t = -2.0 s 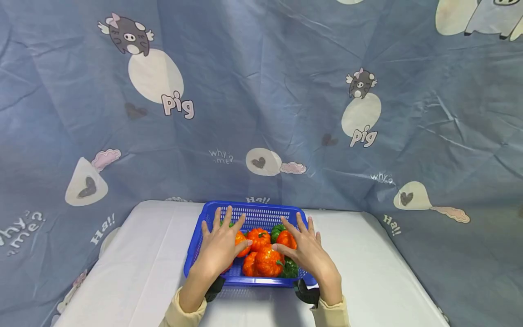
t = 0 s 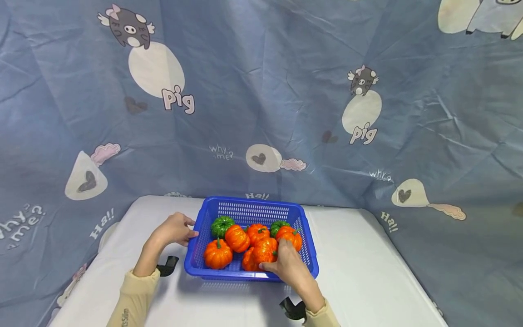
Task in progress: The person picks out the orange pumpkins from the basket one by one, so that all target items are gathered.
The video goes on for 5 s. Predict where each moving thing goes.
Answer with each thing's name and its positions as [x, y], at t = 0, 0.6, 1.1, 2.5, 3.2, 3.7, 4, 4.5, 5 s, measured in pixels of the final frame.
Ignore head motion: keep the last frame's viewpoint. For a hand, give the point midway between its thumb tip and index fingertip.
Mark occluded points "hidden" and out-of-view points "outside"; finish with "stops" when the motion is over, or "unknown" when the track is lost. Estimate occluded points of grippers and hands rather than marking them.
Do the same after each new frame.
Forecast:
orange toy pumpkin: [266, 253] [270, 250] [270, 250] [333, 228] [330, 236] stops
right hand: [262, 257] [266, 250] [266, 249] [330, 228] [328, 236] [326, 236] [329, 232] [326, 221] [297, 232]

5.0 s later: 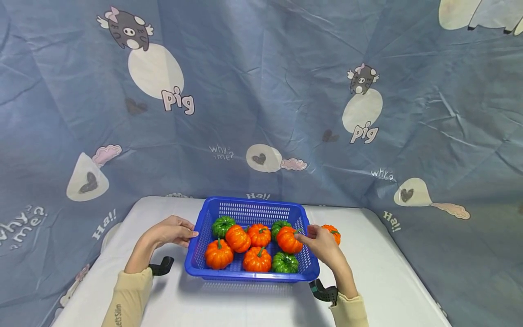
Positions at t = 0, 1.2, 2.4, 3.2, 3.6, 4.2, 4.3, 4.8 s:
orange toy pumpkin: [289, 240] [286, 240] [285, 238] [341, 227] [357, 230] [354, 238] [354, 240] [352, 245]
right hand: [297, 232] [284, 237] [283, 236] [340, 226] [355, 230] [352, 237] [352, 238] [351, 244]

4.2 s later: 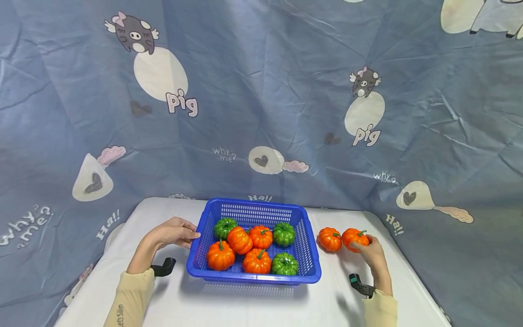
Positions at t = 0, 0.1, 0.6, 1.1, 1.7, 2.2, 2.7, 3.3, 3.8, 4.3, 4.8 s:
right hand: [354, 240] [354, 241] [353, 246] [355, 243] [354, 228] [318, 223] [291, 230] [269, 242] [261, 249] [257, 259] [253, 262]

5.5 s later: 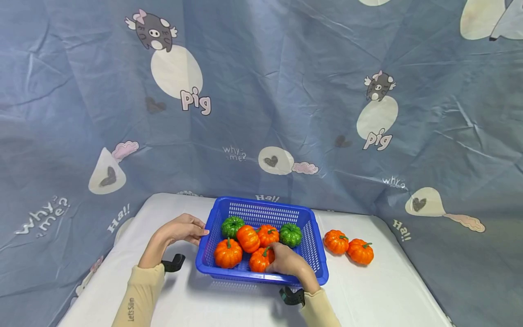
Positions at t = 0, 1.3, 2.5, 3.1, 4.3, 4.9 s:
orange toy pumpkin: [261, 260] [270, 254] [370, 235] [395, 253] [386, 263] [388, 264]
right hand: [260, 261] [268, 249] [369, 234] [394, 253] [389, 256] [356, 231]

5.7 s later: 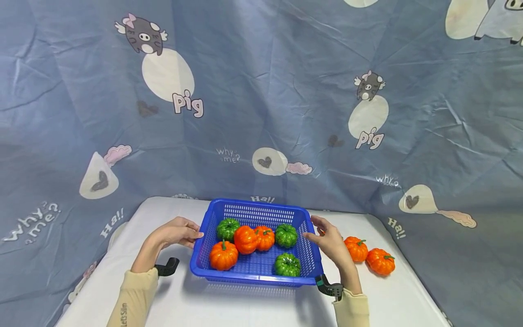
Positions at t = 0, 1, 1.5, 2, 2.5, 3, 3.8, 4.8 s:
orange toy pumpkin: [265, 239] [265, 239] [265, 239] [264, 238] [264, 239] [259, 240] [266, 232] [328, 238]
right hand: [302, 225] [273, 225] [261, 228] [259, 235] [257, 241] [257, 243] [263, 231] [327, 237]

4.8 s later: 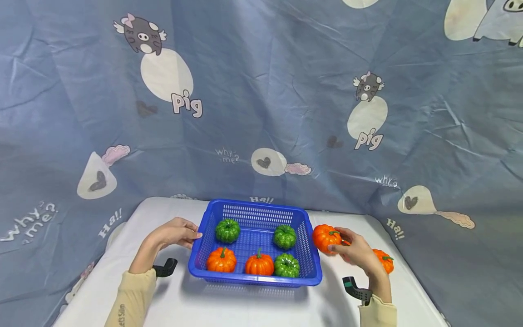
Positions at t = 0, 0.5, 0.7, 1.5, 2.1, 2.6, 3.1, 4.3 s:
orange toy pumpkin: [327, 239] [337, 253] [338, 257] [340, 263] stops
right hand: [325, 238] [334, 253] [335, 257] [339, 261] [315, 235] [277, 240] [260, 250] [253, 261]

